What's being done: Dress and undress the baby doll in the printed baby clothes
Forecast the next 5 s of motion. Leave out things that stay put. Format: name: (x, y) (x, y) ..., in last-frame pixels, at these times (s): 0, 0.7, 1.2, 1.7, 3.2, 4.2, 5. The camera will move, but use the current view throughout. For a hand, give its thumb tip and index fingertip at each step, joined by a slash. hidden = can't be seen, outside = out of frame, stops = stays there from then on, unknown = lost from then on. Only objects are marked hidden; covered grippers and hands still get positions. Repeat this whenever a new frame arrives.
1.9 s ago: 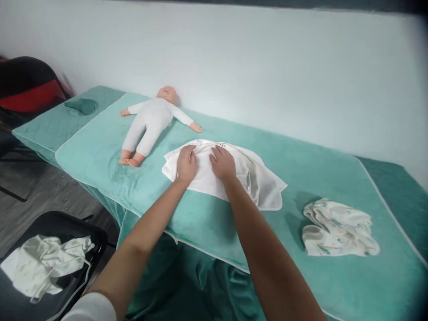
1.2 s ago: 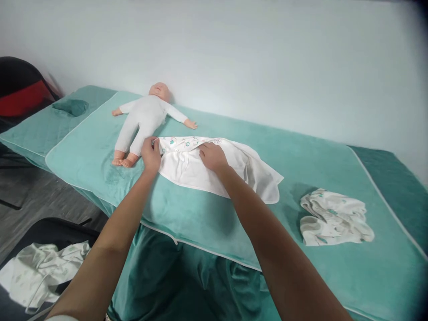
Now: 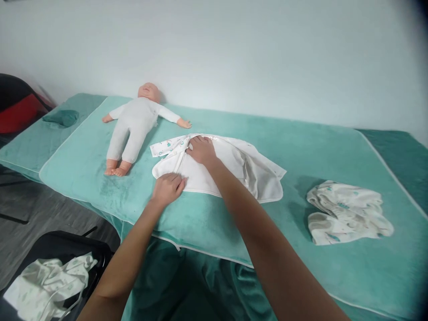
right hand: (189, 147)/(188, 143) (224, 154)/(225, 145) (273, 155)/(273, 156) (292, 155)/(297, 151) (287, 151)/(287, 154) (271, 153)/(273, 144) (252, 155)/(255, 157)

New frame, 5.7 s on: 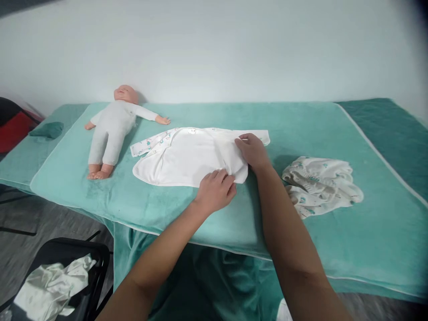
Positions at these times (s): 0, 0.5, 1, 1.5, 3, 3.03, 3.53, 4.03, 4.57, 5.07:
baby doll: (117, 120) (117, 120) (117, 120) (117, 120) (117, 120) (117, 120) (119, 123) (126, 123) (182, 139) (194, 150)
printed baby shirt: (194, 158) (194, 158) (195, 159) (193, 159) (181, 162) (179, 162) (149, 164) stops
left hand: (232, 183)/(231, 181) (238, 185)/(230, 183) (160, 154)/(161, 146) (164, 151)/(166, 145) (163, 149)/(164, 143) (161, 149)/(162, 142) (107, 134)/(102, 126) (112, 125)/(118, 125) (171, 150)/(169, 136) (179, 161)/(177, 150)
right hand: (236, 140)/(239, 141) (229, 146)/(226, 139) (221, 155)/(221, 140) (222, 155)/(221, 142) (213, 146)/(210, 137) (206, 142)/(204, 134) (131, 109)/(139, 110) (128, 96)/(139, 106) (190, 105)/(196, 122) (215, 125)/(214, 128)

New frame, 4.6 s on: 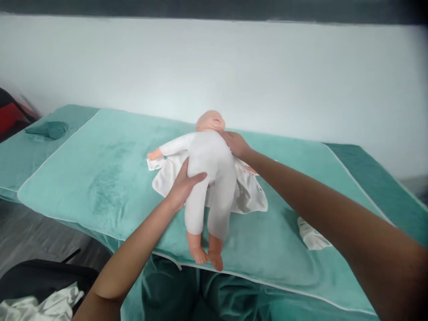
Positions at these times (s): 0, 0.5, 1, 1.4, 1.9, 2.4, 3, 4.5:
baby doll: (211, 159) (219, 171) (216, 175) (216, 175) (214, 178) (215, 182) (218, 182) (214, 172)
printed baby shirt: (242, 185) (242, 185) (242, 185) (242, 185) (186, 181) (184, 179) (188, 176) (192, 176)
left hand: (209, 171)/(198, 155) (208, 181)/(201, 169) (204, 180)/(198, 169) (204, 181)/(200, 173) (179, 158)/(179, 162) (169, 154)/(170, 156) (172, 154)/(173, 158) (191, 147)/(191, 151)
right hand: (218, 128)/(219, 143) (239, 149)/(235, 151) (193, 156)/(192, 148) (184, 159)/(187, 156) (191, 152)/(192, 149) (196, 154)/(197, 154) (201, 151)/(202, 151) (232, 168)/(240, 150)

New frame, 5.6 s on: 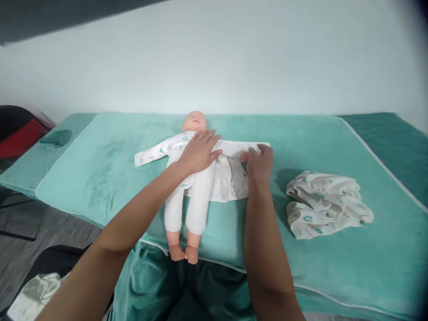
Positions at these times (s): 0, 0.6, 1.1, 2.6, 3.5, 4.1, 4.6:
baby doll: (192, 174) (190, 170) (177, 175) (186, 170) stops
printed baby shirt: (224, 174) (224, 171) (218, 175) (191, 161) stops
left hand: (219, 150)/(220, 137) (218, 139)/(228, 130) (206, 147)/(211, 143) (152, 157)/(154, 153) (164, 167)/(164, 176) (162, 169)/(154, 178) (162, 163)/(165, 161)
right hand: (249, 149)/(254, 145) (259, 152)/(263, 145) (252, 143)/(252, 153) (215, 154)/(217, 162) (203, 166)/(213, 175) (195, 171)/(207, 183) (207, 156)/(212, 166)

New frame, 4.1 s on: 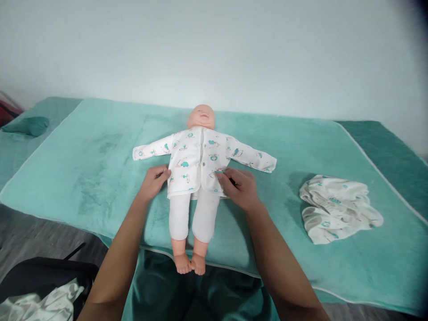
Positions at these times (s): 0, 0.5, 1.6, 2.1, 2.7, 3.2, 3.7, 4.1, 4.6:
baby doll: (198, 171) (198, 171) (203, 154) (201, 155) (201, 155) (201, 155) (201, 155) (202, 153) (201, 150)
printed baby shirt: (200, 161) (198, 161) (203, 142) (202, 142) (202, 142) (201, 142) (201, 142) (202, 141) (203, 137)
left hand: (171, 170)/(161, 180) (171, 164)/(172, 161) (181, 151)/(180, 142) (175, 157)/(172, 154) (170, 157)/(169, 154) (166, 156)/(164, 155) (173, 157)/(177, 158) (181, 156)/(182, 150) (177, 154)/(179, 149)
right hand: (216, 175)/(227, 188) (225, 157)/(227, 168) (224, 159)/(229, 145) (226, 163)/(231, 150) (217, 167)/(214, 155) (236, 158)/(229, 159) (228, 159)/(227, 156) (224, 160)/(222, 152) (224, 160)/(223, 154)

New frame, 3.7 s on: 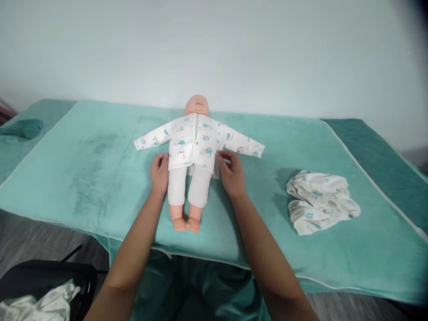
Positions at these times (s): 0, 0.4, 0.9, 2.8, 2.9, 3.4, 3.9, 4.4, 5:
printed baby pants: (321, 202) (321, 202) (321, 202) (321, 202) (321, 202) (319, 197) (248, 204) (206, 249) (134, 251)
left hand: (167, 156)/(171, 157) (174, 155)/(176, 149) (170, 153)/(172, 149) (173, 171)/(167, 159) (173, 171)/(167, 159) (173, 170)/(167, 157) (172, 172)/(167, 159) (163, 183)/(159, 175) (121, 184)/(111, 161)

